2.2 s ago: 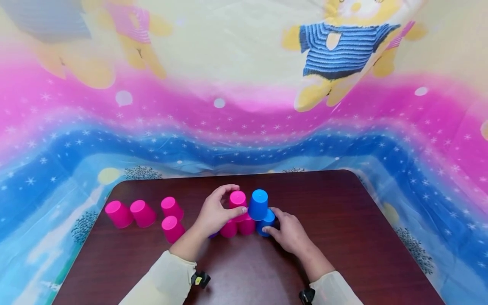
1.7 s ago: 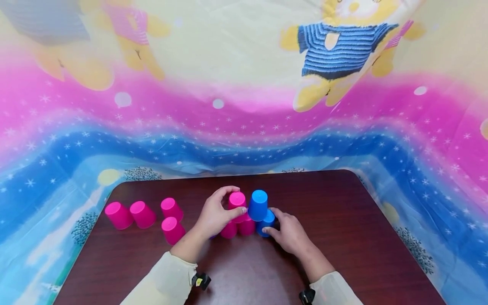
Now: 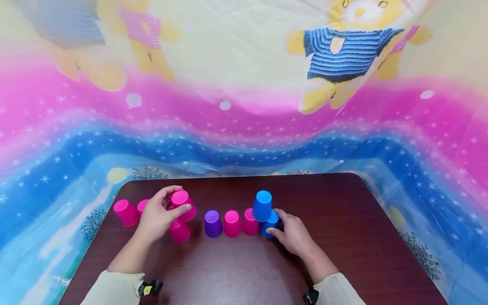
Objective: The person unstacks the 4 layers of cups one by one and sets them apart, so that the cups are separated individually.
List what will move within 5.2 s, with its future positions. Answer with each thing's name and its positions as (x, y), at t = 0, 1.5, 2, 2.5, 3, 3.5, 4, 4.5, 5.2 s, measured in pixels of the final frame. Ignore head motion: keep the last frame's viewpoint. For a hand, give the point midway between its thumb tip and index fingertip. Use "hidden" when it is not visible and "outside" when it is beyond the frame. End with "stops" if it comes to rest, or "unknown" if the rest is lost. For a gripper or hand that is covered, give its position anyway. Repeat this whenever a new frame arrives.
pink plastic cup: (183, 205) (150, 226) (156, 233) stops
left hand: (186, 197) (153, 214) (160, 222) (161, 224) (161, 225) (158, 216) (165, 203) (188, 200) (230, 200)

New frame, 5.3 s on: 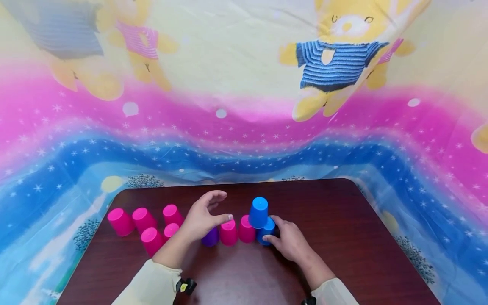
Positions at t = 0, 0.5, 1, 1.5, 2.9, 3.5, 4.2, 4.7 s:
blue plastic cup: (258, 213) (258, 213) (258, 213) (259, 212) (234, 208) (214, 207) (195, 211) (182, 212)
left hand: (231, 206) (247, 207) (259, 205) (263, 206) (236, 201) (215, 200) (196, 204) (182, 204)

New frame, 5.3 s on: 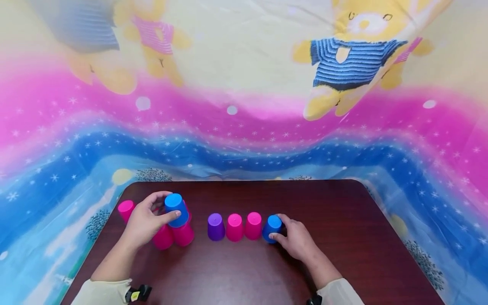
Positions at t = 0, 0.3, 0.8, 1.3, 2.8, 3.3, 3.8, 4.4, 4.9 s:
blue plastic cup: (177, 210) (167, 210) (147, 213) (133, 219) (140, 233) stops
left hand: (175, 203) (166, 204) (148, 207) (133, 212) (142, 228) (141, 230) (140, 225) (144, 210) (168, 206)

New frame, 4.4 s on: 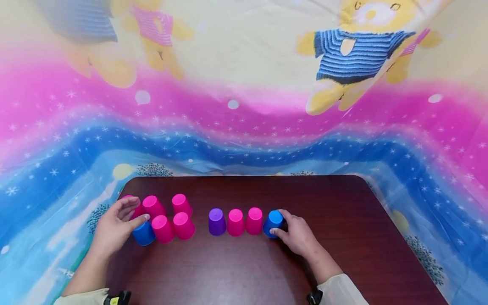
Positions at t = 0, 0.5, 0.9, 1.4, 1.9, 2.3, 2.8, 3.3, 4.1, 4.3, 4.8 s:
purple plastic cup: (217, 222) (217, 222) (217, 222) (217, 222) (217, 222) (217, 222) (217, 222) (216, 222) (211, 218) (207, 216) (196, 215)
left hand: (144, 206) (169, 202) (189, 202) (202, 205) (213, 209) (220, 213) (221, 217) (220, 217) (213, 211) (208, 209) (198, 208)

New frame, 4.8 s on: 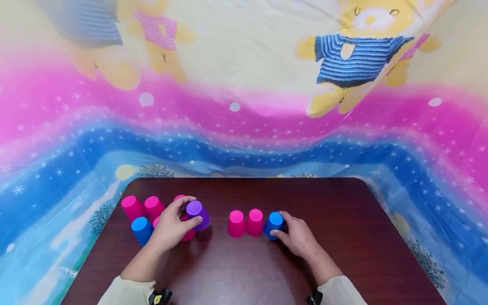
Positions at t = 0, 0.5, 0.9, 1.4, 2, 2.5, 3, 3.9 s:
purple plastic cup: (197, 215) (189, 213) (176, 212) (158, 211) (133, 215) (113, 217) (107, 222) (120, 231)
left hand: (199, 209) (190, 206) (176, 204) (158, 203) (134, 206) (115, 208) (108, 214) (122, 223)

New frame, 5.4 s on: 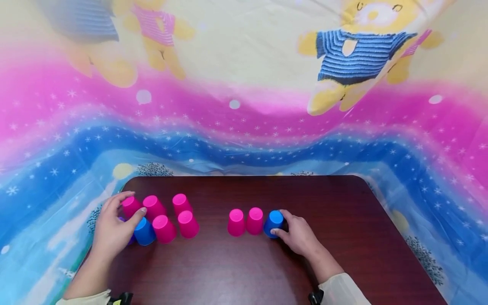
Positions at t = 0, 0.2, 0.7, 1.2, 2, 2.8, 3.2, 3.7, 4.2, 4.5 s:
pink plastic cup: (236, 222) (236, 222) (236, 222) (236, 222) (236, 222) (237, 223) (237, 223) (234, 225) (224, 231) (212, 236)
left hand: (139, 201) (153, 198) (187, 196) (220, 203) (240, 215) (242, 220) (243, 220) (239, 222) (228, 227) (217, 232)

